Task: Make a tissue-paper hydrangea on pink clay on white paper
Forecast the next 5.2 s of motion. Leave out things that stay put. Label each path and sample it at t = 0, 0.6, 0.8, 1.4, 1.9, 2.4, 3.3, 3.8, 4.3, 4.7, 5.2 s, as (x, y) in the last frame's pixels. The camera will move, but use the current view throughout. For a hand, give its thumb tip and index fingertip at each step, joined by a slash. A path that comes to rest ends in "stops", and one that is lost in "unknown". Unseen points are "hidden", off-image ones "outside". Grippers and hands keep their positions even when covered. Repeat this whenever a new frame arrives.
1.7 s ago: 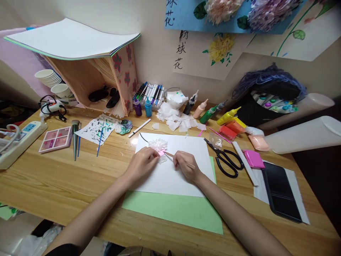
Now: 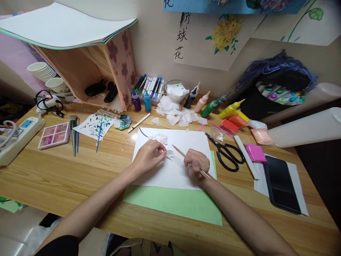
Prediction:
wooden pencil: (190, 161) (183, 160) (178, 158) (175, 153) (173, 143) (173, 144) (177, 151) (173, 149) (169, 133) (187, 138) (192, 146)
small white tissue square: (167, 152) (164, 144) (163, 143) (163, 141) hidden hidden hidden hidden hidden hidden hidden
left hand: (164, 151)/(165, 152) (162, 145)/(160, 149) (162, 143)/(160, 147) (161, 140)/(160, 142) (146, 136)/(150, 134) (146, 136)/(149, 135) (145, 137)/(149, 136) (145, 137)/(149, 137) (144, 137)/(149, 137) (145, 135)/(149, 135) (154, 120)/(154, 123)
right hand: (193, 159)/(186, 169) (183, 158)/(180, 167) (175, 155)/(175, 164) (171, 152)/(172, 160) (169, 132)/(172, 147) (171, 136)/(173, 151) (174, 145)/(176, 159) (170, 142)/(173, 155) (168, 121)/(169, 132) (185, 127)/(184, 143) (195, 135)/(191, 150)

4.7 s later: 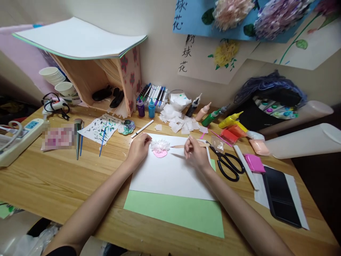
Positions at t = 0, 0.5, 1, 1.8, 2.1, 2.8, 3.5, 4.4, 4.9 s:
wooden pencil: (190, 146) (194, 153) (192, 160) (177, 158) (176, 153) (187, 167) (217, 178) (209, 167) (209, 167)
small white tissue square: (158, 127) (158, 127) (167, 157) hidden hidden hidden hidden hidden hidden
left hand: (149, 141)/(152, 140) (157, 126)/(157, 129) (163, 156)/(162, 158) (152, 146)/(154, 145) (150, 147)/(151, 145) (166, 155)/(167, 154) (168, 122)/(173, 124) (214, 153)/(226, 151) (193, 164)/(200, 163)
right hand: (188, 135)/(186, 151) (198, 143)/(193, 158) (194, 153)/(187, 167) (174, 153)/(175, 164) (175, 147)/(176, 161) (188, 162)/(183, 176) (219, 169)/(207, 185) (268, 181)/(292, 184) (243, 167)/(250, 165)

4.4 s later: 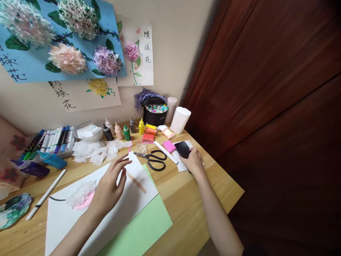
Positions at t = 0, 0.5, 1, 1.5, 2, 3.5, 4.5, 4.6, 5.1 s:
wooden pencil: (135, 181) (135, 181) (133, 180) (135, 180) (139, 180) (99, 200) (100, 198) (104, 197) (116, 176)
small white tissue square: hidden hidden hidden hidden (92, 174) (87, 197) hidden hidden hidden
left hand: (125, 172)/(133, 163) (115, 195)/(122, 188) (106, 172)/(108, 171) (116, 151)/(117, 152) (89, 175)/(91, 179) (79, 200)/(82, 196) (71, 205)/(71, 199) (70, 204)/(71, 199) (97, 165)/(95, 167)
right hand: (181, 156)/(190, 150) (160, 161)/(163, 156) (140, 184)/(136, 182) (141, 183)/(137, 179) (146, 183)/(142, 185) (103, 198)/(105, 208) (102, 190)/(106, 203) (106, 190)/(110, 203) (120, 167)/(119, 182)

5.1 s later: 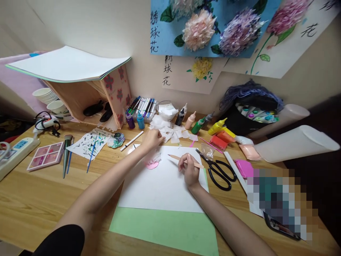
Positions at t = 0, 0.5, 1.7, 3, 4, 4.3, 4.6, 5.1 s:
wooden pencil: (185, 161) (187, 162) (173, 167) (188, 154) (174, 173) (158, 171) (155, 168) (156, 167)
small white tissue square: hidden hidden hidden (162, 134) (149, 165) (145, 172) (146, 170) (149, 168)
left hand: (164, 137)/(161, 138) (160, 140)/(158, 142) (140, 156)/(142, 152) (161, 134)/(161, 132) (147, 164)/(146, 164) (143, 171)/(142, 172) (143, 169)/(144, 170) (145, 166)/(146, 167)
right hand: (188, 154)/(180, 165) (190, 155)/(181, 167) (172, 162)/(169, 173) (193, 145)/(187, 158) (175, 167)/(171, 180) (161, 168)/(161, 180) (156, 164)/(157, 176) (159, 166)/(159, 177)

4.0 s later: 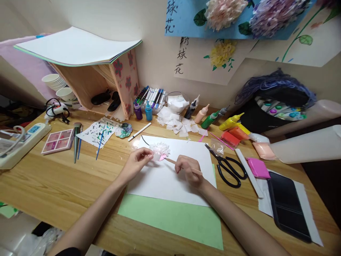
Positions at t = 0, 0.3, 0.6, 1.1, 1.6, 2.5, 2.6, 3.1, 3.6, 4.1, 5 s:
wooden pencil: (183, 166) (166, 163) (163, 159) (164, 159) (165, 157) (161, 156) (162, 152) (179, 164) (187, 155) (188, 155) (163, 163)
small white tissue square: (156, 156) (152, 163) (152, 161) (156, 160) (155, 154) hidden hidden hidden hidden hidden hidden
small white tissue square: hidden hidden hidden hidden hidden hidden hidden hidden (171, 125) (159, 129) (147, 162)
left hand: (154, 155)/(153, 155) (150, 162)/(149, 163) (151, 160)/(150, 161) (152, 157)/(153, 159) (153, 153)/(154, 154) (147, 149)/(150, 149) (147, 149)/(150, 149) (147, 146)/(150, 146) (171, 130)/(171, 129) (158, 126)/(156, 127) (145, 159)/(143, 152)
right hand: (184, 160)/(178, 172) (169, 161)/(168, 172) (164, 156)/(164, 167) (167, 158)/(166, 169) (169, 156)/(166, 166) (162, 150)/(163, 163) (161, 142)/(163, 158) (178, 158)/(174, 171) (192, 146)/(184, 159) (191, 147)/(184, 159) (165, 162)/(163, 173)

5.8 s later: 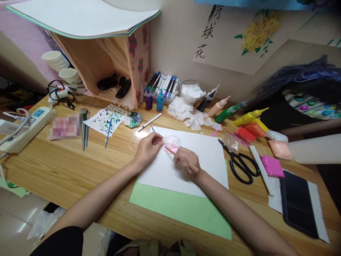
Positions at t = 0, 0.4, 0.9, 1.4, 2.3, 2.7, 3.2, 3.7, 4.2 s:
wooden pencil: (182, 159) (172, 153) (175, 138) (181, 153) (202, 152) (202, 152) (188, 158) (188, 154) (188, 158)
small white tissue square: hidden hidden hidden hidden (182, 114) (170, 127) (170, 155) (175, 148) (176, 146)
left hand: (163, 142)/(163, 140) (162, 142)/(162, 139) (161, 141)/(161, 139) (159, 139)/(161, 139) (182, 116)/(182, 118) (175, 123)/(170, 123) (170, 152)/(168, 155) (173, 149)/(173, 149) (174, 145)/(174, 147)
right hand: (181, 156)/(176, 165) (173, 153)/(172, 162) (173, 128)/(171, 146) (184, 151)/(179, 163) (204, 145)/(194, 157) (206, 145)/(195, 157) (190, 153)/(185, 165) (190, 150)/(185, 160) (188, 155)/(184, 165)

